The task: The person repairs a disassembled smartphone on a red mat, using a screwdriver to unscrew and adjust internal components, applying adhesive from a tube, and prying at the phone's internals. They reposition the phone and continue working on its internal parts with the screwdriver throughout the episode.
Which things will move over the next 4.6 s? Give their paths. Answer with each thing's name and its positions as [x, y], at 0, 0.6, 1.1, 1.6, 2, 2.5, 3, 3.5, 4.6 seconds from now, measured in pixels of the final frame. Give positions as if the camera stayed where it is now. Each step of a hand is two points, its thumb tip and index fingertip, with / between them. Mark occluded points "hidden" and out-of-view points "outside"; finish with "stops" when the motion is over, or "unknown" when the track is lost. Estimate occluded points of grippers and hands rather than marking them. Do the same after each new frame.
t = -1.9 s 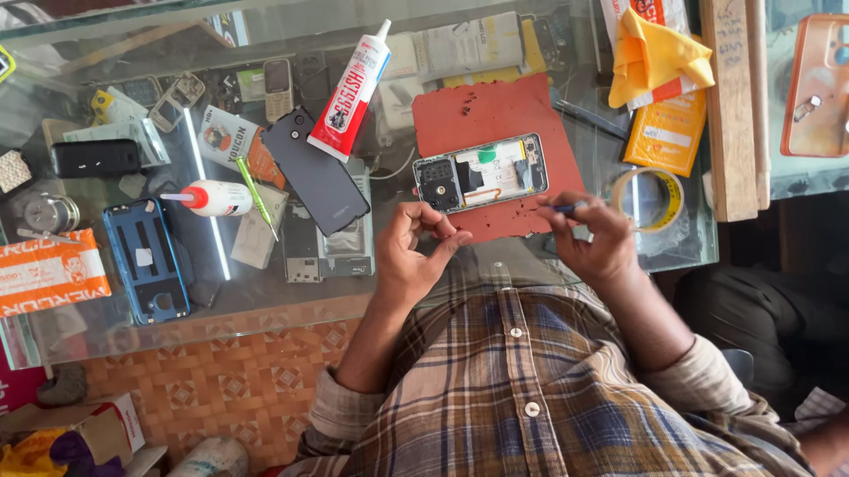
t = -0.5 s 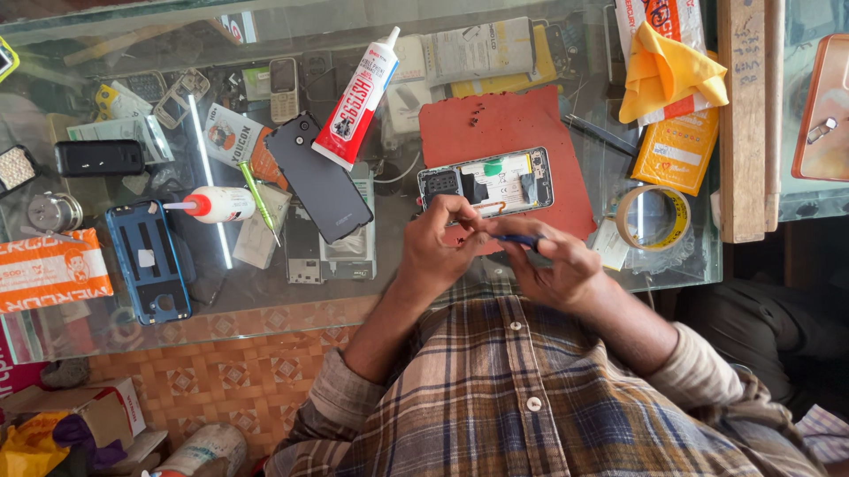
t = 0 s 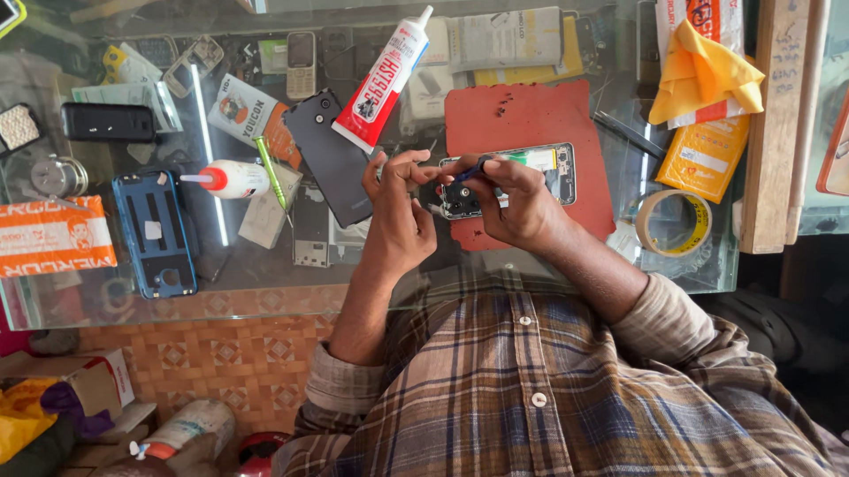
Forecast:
blue precision screwdriver: [467, 172] [468, 195] [467, 187] [460, 191] [461, 201] [459, 200] [459, 198] [471, 188] [643, 195]
left hand: [410, 209]/[425, 169] [420, 221]/[434, 193] [476, 223]/[432, 161] [473, 223]/[431, 162] [466, 220]/[431, 169] [463, 221]/[430, 171] [465, 219]/[432, 167] [475, 221]/[437, 163] [495, 126]/[488, 120]
right hand: [473, 178]/[488, 168] [478, 202]/[486, 184] [458, 204]/[478, 182] [459, 208]/[475, 183] [462, 211]/[472, 188] [462, 211]/[474, 189] [465, 215]/[476, 191] [463, 205]/[482, 189] [614, 197]/[690, 198]

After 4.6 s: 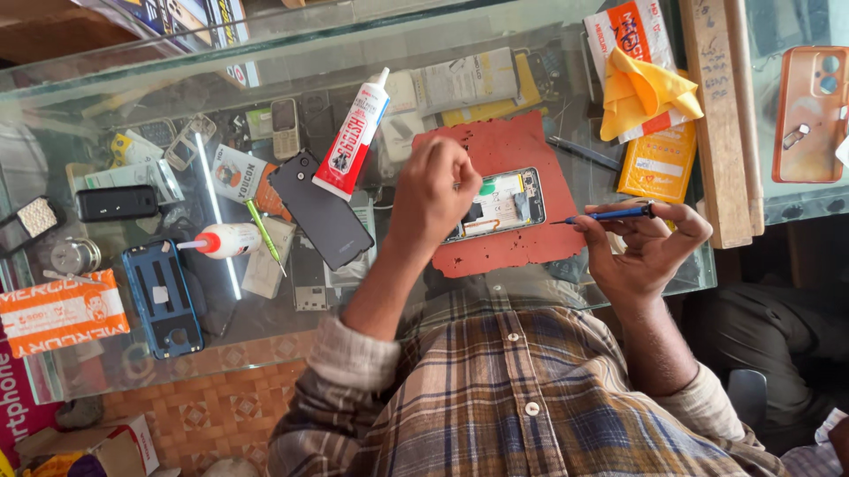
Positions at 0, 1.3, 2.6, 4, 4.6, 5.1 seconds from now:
blue precision screwdriver: [610, 215] [567, 234] [562, 212] [562, 212] [583, 201] [599, 230]
left hand: [466, 166]/[458, 162] [527, 231]/[513, 208] [528, 238]/[521, 205] [460, 141]/[455, 140] [464, 133]/[458, 130] [517, 227]/[492, 214]
right hand: [584, 219]/[652, 214] [550, 240]/[599, 236] [550, 218]/[584, 210] [553, 223]/[588, 210] [561, 214]/[609, 195] [574, 238]/[646, 231]

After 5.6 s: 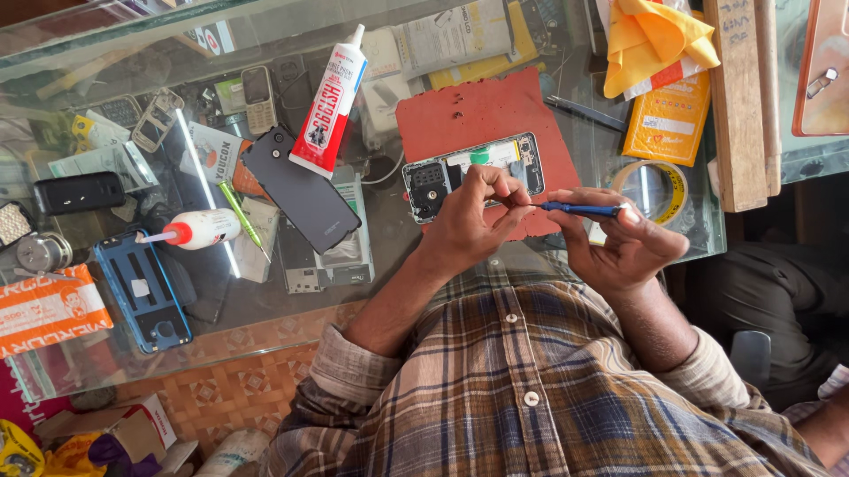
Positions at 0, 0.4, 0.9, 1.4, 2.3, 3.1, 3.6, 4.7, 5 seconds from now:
blue precision screwdriver: [578, 208] [562, 169] [558, 158] [554, 154] [565, 155] [549, 155] [576, 171] [546, 149] [543, 139]
left hand: [528, 209]/[501, 188] [513, 185]/[517, 157] [491, 157]/[489, 140] [453, 112]/[447, 109] [496, 147]/[486, 139] [509, 175]/[486, 161] [513, 180]/[495, 167] [501, 163]/[509, 133] [536, 210]/[507, 140]
right hand: [558, 212]/[623, 216] [561, 177]/[593, 171] [546, 171]/[588, 147] [544, 165]/[585, 140] [543, 160]/[590, 138] [544, 159]/[575, 147] [559, 180]/[619, 172] [543, 161]/[571, 142] [535, 154]/[568, 128]

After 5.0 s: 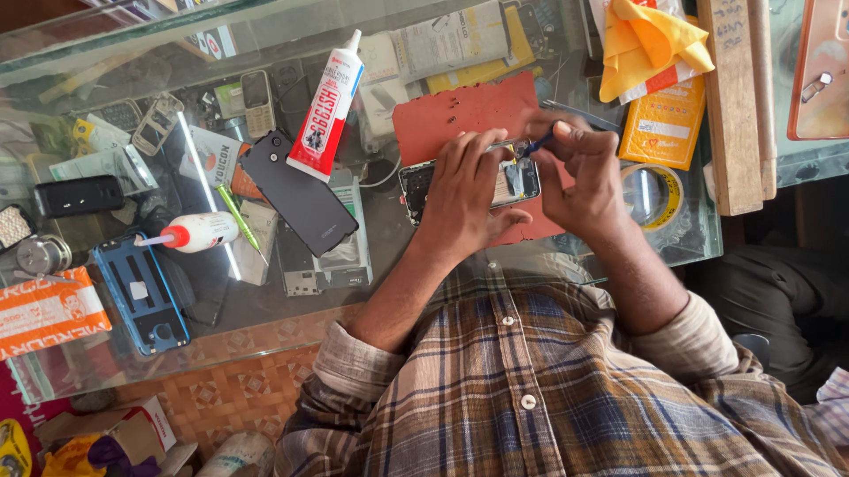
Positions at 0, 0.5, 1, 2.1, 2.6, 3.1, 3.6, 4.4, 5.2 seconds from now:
blue precision screwdriver: [540, 143] [539, 142] [541, 146] [545, 138] [550, 145] [621, 117] [627, 121] [584, 188] [538, 210]
left hand: [534, 214]/[505, 145] [527, 208]/[509, 166] [525, 206]/[511, 164] [527, 204]/[513, 164] [527, 204]/[518, 150] [510, 215]/[505, 162] [453, 124]/[446, 123] [459, 192]/[443, 186] [503, 210]/[478, 198]
right hand: [532, 159]/[565, 133] [530, 156]/[566, 133] [521, 164]/[569, 140] [540, 155]/[576, 124] [540, 153]/[576, 131] [597, 128]/[655, 116] [604, 130]/[666, 124] [563, 198]/[640, 185] [530, 216]/[579, 202]

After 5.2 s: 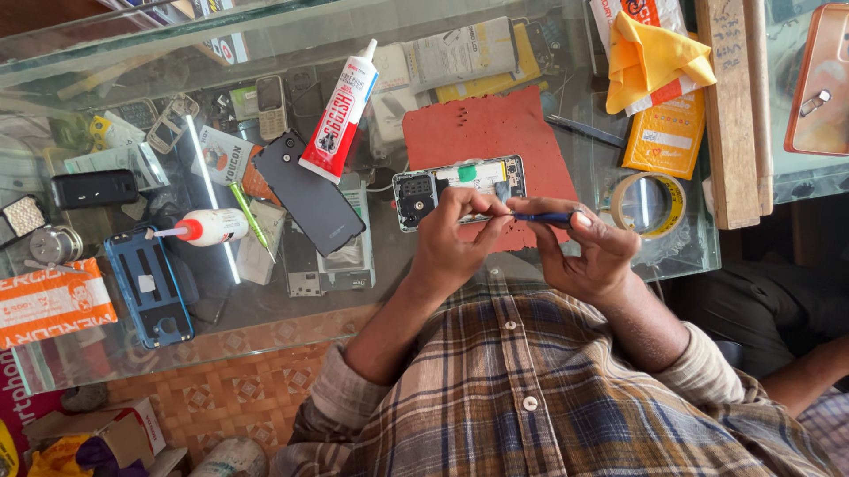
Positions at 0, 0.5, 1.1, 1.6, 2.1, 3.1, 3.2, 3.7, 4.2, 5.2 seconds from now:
blue precision screwdriver: [541, 217] [548, 175] [545, 179] [542, 172] [547, 170] [553, 167] [543, 168] [552, 170] [555, 167] [516, 247]
opened smartphone with exposed internals: [459, 193] [459, 193] [459, 193] [459, 193] [459, 193] [459, 193] [459, 193] [463, 199] [462, 198] [494, 184]
left hand: [507, 218]/[482, 205] [491, 200]/[506, 164] [493, 206]/[511, 171] [444, 143]/[444, 119] [466, 127]/[461, 127] [467, 167]/[456, 167] [468, 187]/[454, 179] [400, 217]/[378, 216] [398, 227]/[379, 227] [477, 244]/[447, 234]
right hand: [533, 224]/[582, 211] [545, 188]/[575, 169] [547, 186]/[575, 171] [527, 186]/[567, 168] [521, 180]/[571, 153] [530, 176]/[574, 158] [534, 178]/[570, 153] [535, 175]/[571, 158] [538, 176]/[580, 160] [505, 253]/[551, 236]

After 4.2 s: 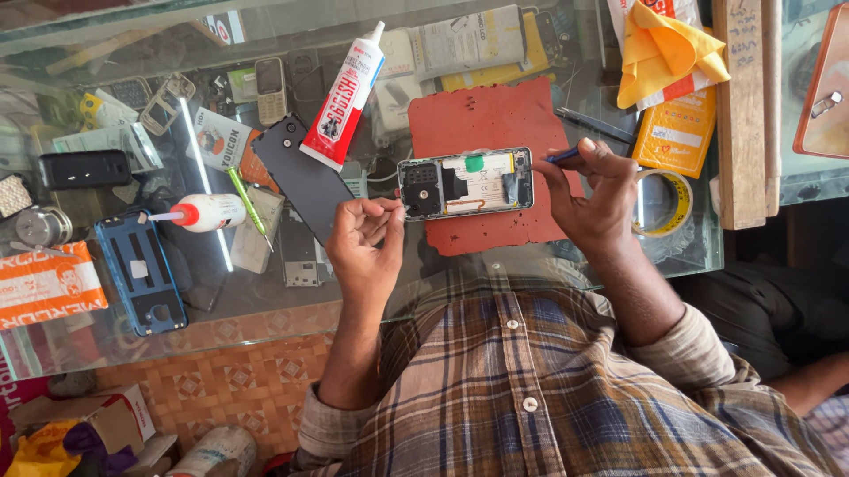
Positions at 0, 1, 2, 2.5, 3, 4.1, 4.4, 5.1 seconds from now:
blue precision screwdriver: [561, 155] [519, 236] [468, 144] [466, 143] [456, 135] stops
opened smartphone with exposed internals: [466, 184] [496, 169] stops
left hand: [399, 213]/[379, 212] [479, 232]/[448, 221] [426, 166]/[430, 139] [425, 175]/[428, 139] [472, 220]/[417, 144] [461, 208]/[416, 145] stops
right hand: [544, 164]/[588, 148] [507, 242]/[556, 225] [475, 155]/[490, 131] [466, 153]/[478, 125] [461, 151]/[474, 117] [457, 144]/[473, 110] stops

